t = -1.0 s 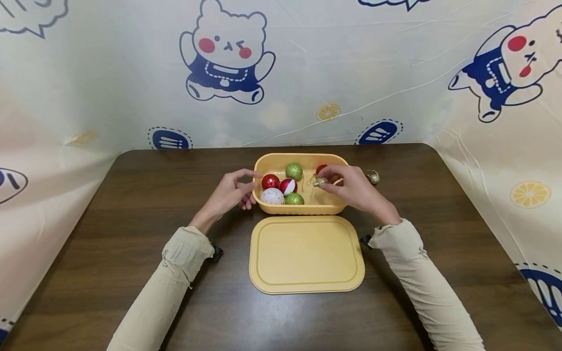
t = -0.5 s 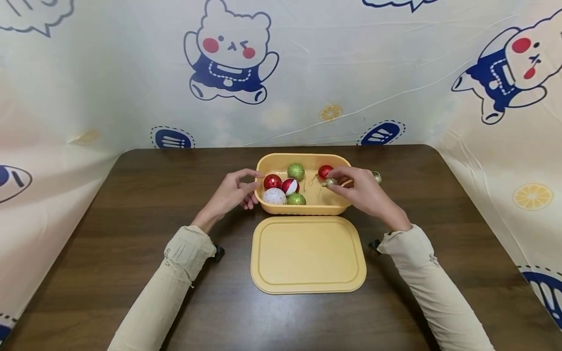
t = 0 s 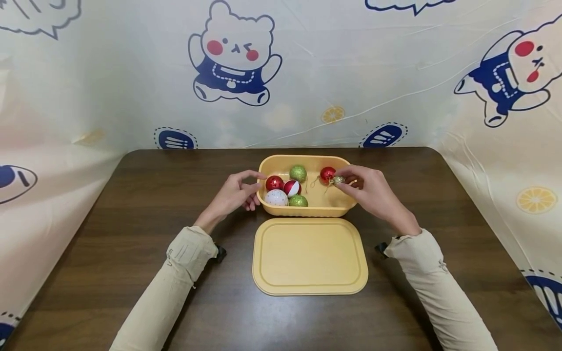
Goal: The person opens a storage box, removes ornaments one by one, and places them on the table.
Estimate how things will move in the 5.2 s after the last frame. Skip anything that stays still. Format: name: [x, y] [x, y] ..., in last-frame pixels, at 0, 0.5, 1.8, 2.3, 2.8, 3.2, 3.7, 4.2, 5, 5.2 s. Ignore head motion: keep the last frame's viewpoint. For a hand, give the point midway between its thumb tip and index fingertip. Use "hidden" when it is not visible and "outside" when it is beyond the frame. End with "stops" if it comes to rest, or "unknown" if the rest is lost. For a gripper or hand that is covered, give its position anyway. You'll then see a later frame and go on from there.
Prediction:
small gold glitter ornament: [338, 180] [359, 180] [392, 176] [389, 181] [388, 183] [386, 179] stops
right hand: [328, 182] [348, 180] [385, 177] [383, 181] [382, 183] [388, 176] [381, 167] [361, 168] [321, 167] [317, 169]

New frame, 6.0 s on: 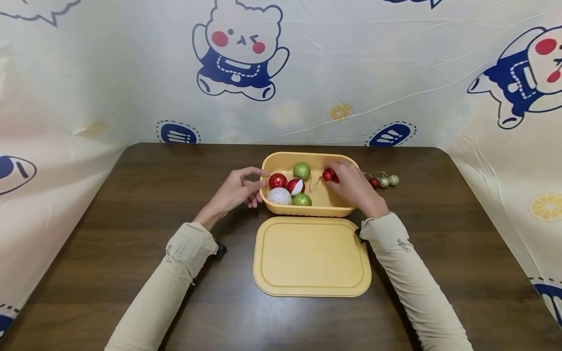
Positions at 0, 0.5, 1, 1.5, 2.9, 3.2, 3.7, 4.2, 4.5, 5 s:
shiny red ornament: [330, 175] [329, 177] [331, 173] [333, 170] [353, 178] [366, 178] [383, 181] [380, 191] [379, 194] [370, 192]
right hand: [317, 175] [317, 177] [319, 173] [322, 170] [345, 179] [357, 179] [375, 181] [373, 190] stops

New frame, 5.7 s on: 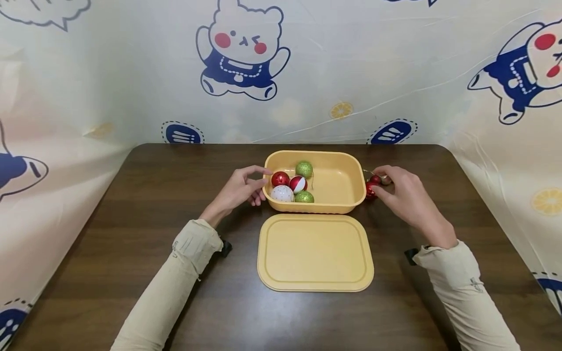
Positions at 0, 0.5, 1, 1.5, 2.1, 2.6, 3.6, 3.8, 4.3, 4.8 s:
green glitter ornament: [304, 198] [304, 198] [304, 198] [304, 198] [302, 196] [308, 193] [317, 180] [319, 178] [326, 172] [334, 171]
right hand: [365, 182] [351, 179] [323, 177] [301, 194] [294, 197] [301, 191] [309, 180] [310, 178] [319, 170] [326, 169]

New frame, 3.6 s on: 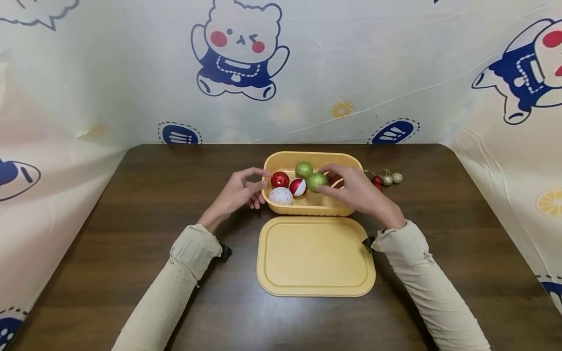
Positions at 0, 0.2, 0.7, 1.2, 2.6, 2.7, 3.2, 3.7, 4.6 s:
green glitter ornament: [317, 182] [319, 181] [327, 174] [335, 173] [382, 177] [388, 177] [396, 185] [393, 192] [389, 191]
right hand: [309, 182] [310, 180] [319, 173] [326, 171] [375, 174] [380, 173] [387, 182] stops

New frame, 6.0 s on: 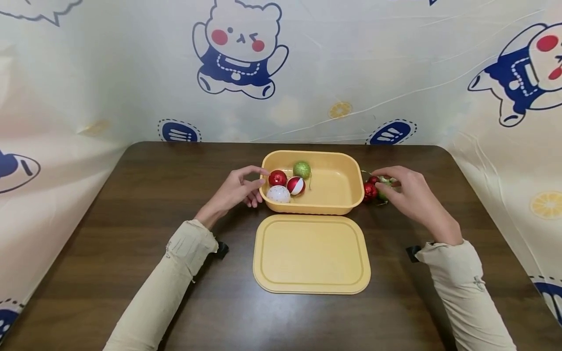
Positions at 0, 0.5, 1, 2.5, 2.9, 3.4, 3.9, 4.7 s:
green glitter ornament: [301, 170] [301, 170] [301, 170] [306, 177] [308, 176] [312, 172] stops
right hand: [366, 181] [351, 173] [324, 168] [293, 178] [294, 176] [298, 173] stops

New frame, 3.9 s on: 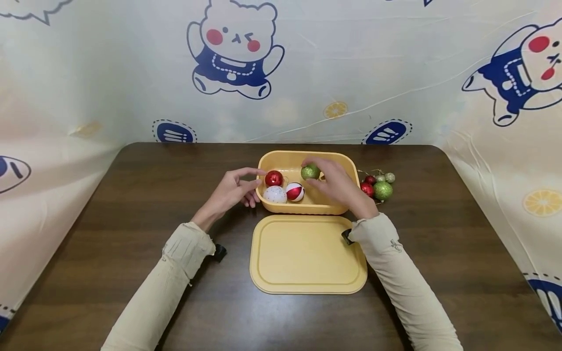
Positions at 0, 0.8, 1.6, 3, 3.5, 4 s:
green glitter ornament: [310, 173] [311, 171] [343, 177] [405, 182] [400, 187] [400, 189]
right hand: [296, 173] [298, 170] [332, 178] [396, 179] [391, 184] [390, 187]

